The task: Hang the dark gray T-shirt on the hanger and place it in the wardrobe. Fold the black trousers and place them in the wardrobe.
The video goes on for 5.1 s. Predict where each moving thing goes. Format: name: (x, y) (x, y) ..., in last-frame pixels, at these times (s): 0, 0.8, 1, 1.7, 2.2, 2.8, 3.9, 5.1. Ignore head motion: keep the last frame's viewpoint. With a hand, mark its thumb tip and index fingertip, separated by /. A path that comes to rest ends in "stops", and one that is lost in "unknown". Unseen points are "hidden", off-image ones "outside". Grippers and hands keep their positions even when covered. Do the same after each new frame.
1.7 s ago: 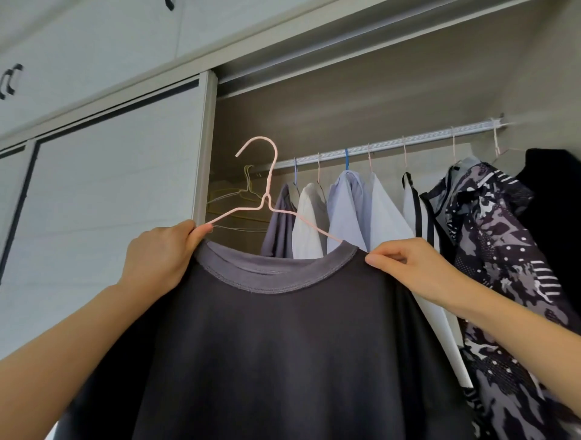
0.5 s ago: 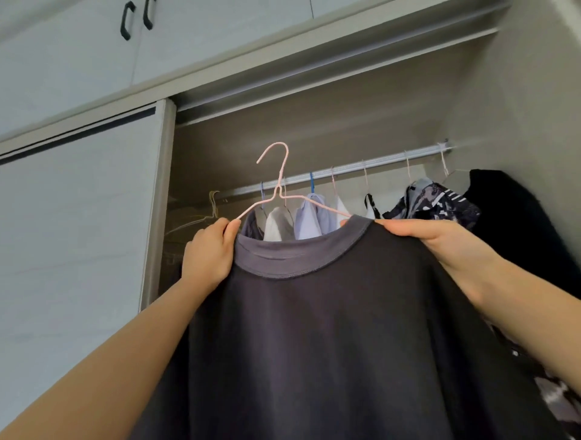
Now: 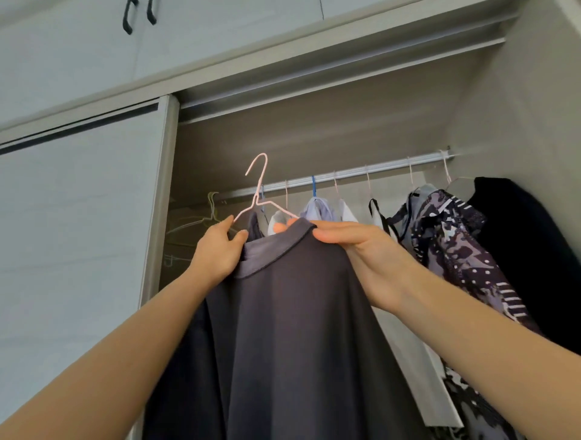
dark gray T-shirt: (286, 340) (199, 343) (209, 333) (217, 334) (214, 355) (216, 401) hidden hidden
pink wire hanger: (258, 200) (222, 190) (230, 191) (240, 215) (245, 219) (245, 219) hidden hidden
left hand: (242, 230)/(233, 217) (214, 290)/(202, 249) (210, 284)/(202, 259) (206, 288)/(214, 281) (207, 301)/(212, 297) (199, 358)/(197, 332) unknown
right hand: (311, 237)/(278, 229) (192, 208)/(200, 206) (199, 210)/(213, 204) (210, 230)/(218, 229) (210, 256)/(216, 222) (217, 312)/(219, 284) unknown

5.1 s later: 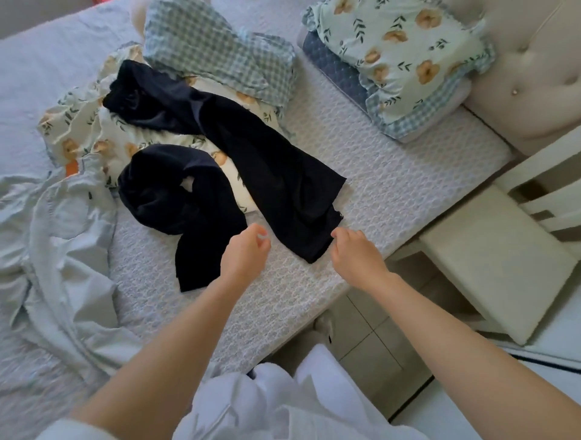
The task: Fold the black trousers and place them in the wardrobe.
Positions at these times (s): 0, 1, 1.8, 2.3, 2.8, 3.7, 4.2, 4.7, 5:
black drawstring trousers: (241, 145) (244, 147) (249, 150) (262, 136) (268, 136) (264, 169) (264, 166) (286, 152) (314, 142)
left hand: (263, 235)/(263, 230) (265, 202)/(255, 203) (281, 221)/(280, 216) (311, 213)/(315, 197) (323, 187)/(314, 189) (345, 227)/(341, 231) (263, 143)/(243, 175) (288, 123)/(276, 97) (327, 110)/(332, 70)
right hand: (336, 242)/(335, 236) (303, 210)/(310, 197) (332, 188)/(315, 179) (359, 193)/(346, 187) (364, 209)/(352, 209) (307, 190)/(288, 189) (335, 174)/(317, 177) (353, 126)/(342, 130) (342, 68)/(341, 97)

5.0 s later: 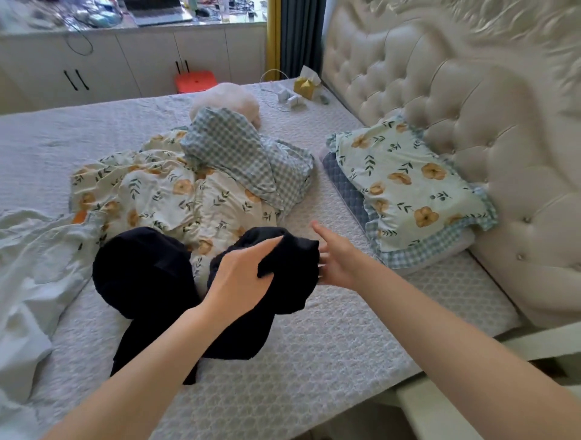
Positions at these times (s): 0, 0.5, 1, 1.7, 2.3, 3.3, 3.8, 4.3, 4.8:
black drawstring trousers: (268, 281) (321, 305) (380, 239) (454, 286) (449, 289) (562, 210) outside outside hidden
left hand: (275, 265)/(287, 231) (318, 288)/(322, 242) (284, 168)/(274, 173) (417, 169)/(414, 157) outside outside unknown
right hand: (306, 226)/(300, 251) (344, 239)/(331, 219) (450, 177)/(438, 137) (545, 228)/(527, 200) (477, 181)/(482, 182) outside unknown

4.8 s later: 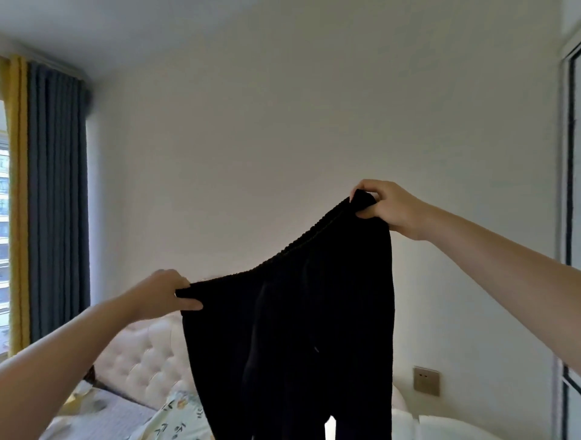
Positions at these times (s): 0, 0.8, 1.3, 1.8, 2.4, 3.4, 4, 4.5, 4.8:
black drawstring trousers: (300, 349) (297, 332) (285, 345) (253, 388) outside outside outside outside outside
left hand: (204, 307)/(179, 307) (212, 205)/(210, 205) (197, 198)/(188, 195) (142, 227)/(125, 222) outside outside outside outside outside
right hand: (360, 218)/(351, 206) (397, 217)/(409, 218) (390, 195)/(392, 187) (344, 213)/(342, 216) (204, 436)/(206, 432) outside outside outside outside

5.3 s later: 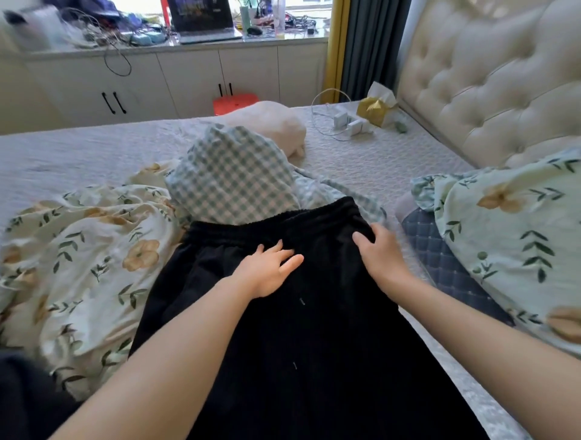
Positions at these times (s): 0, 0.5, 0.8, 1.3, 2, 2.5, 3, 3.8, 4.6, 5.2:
black drawstring trousers: (300, 345) (209, 355) (211, 379) (217, 372) (212, 433) outside outside outside outside outside
left hand: (301, 257)/(293, 249) (192, 203)/(214, 228) (175, 255)/(178, 258) (177, 243)/(174, 238) (144, 312)/(134, 315) (129, 394)/(116, 400) outside outside outside outside
right hand: (355, 231)/(354, 239) (190, 246)/(205, 234) (170, 308)/(185, 282) (147, 312)/(164, 299) outside outside outside outside outside outside

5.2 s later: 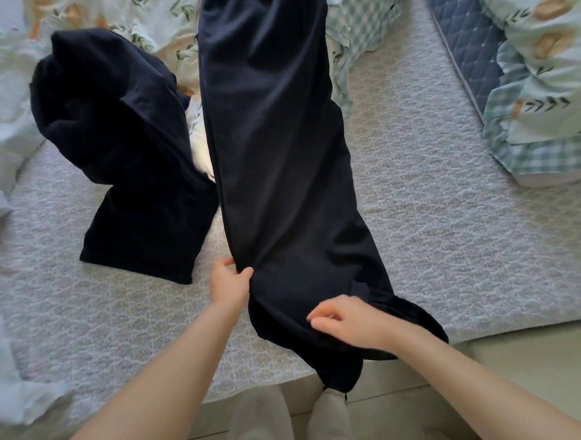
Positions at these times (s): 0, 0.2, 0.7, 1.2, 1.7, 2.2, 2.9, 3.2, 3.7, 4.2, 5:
black drawstring trousers: (281, 163) (283, 160) (285, 166) (281, 160) (280, 164) (293, 166) (298, 176) (292, 178) (290, 180) (289, 174) (289, 183)
left hand: (249, 269)/(235, 258) (268, 278)/(264, 266) (281, 288)/(274, 278) (230, 278)/(225, 278) (250, 314)/(250, 301) (281, 352)/(282, 333) (275, 372)/(281, 361) (265, 373)/(267, 367) (268, 379)/(265, 384) (230, 254)/(229, 249) (261, 345)/(268, 339)
right hand: (312, 323)/(307, 323) (352, 260)/(344, 256) (357, 253)/(361, 251) (335, 260)/(335, 251) (333, 265)/(330, 263) (374, 290)/(365, 284) (380, 313)/(371, 313) (374, 338)/(362, 323) (383, 330)/(391, 338) (370, 226)/(369, 223) (352, 307)/(350, 310)

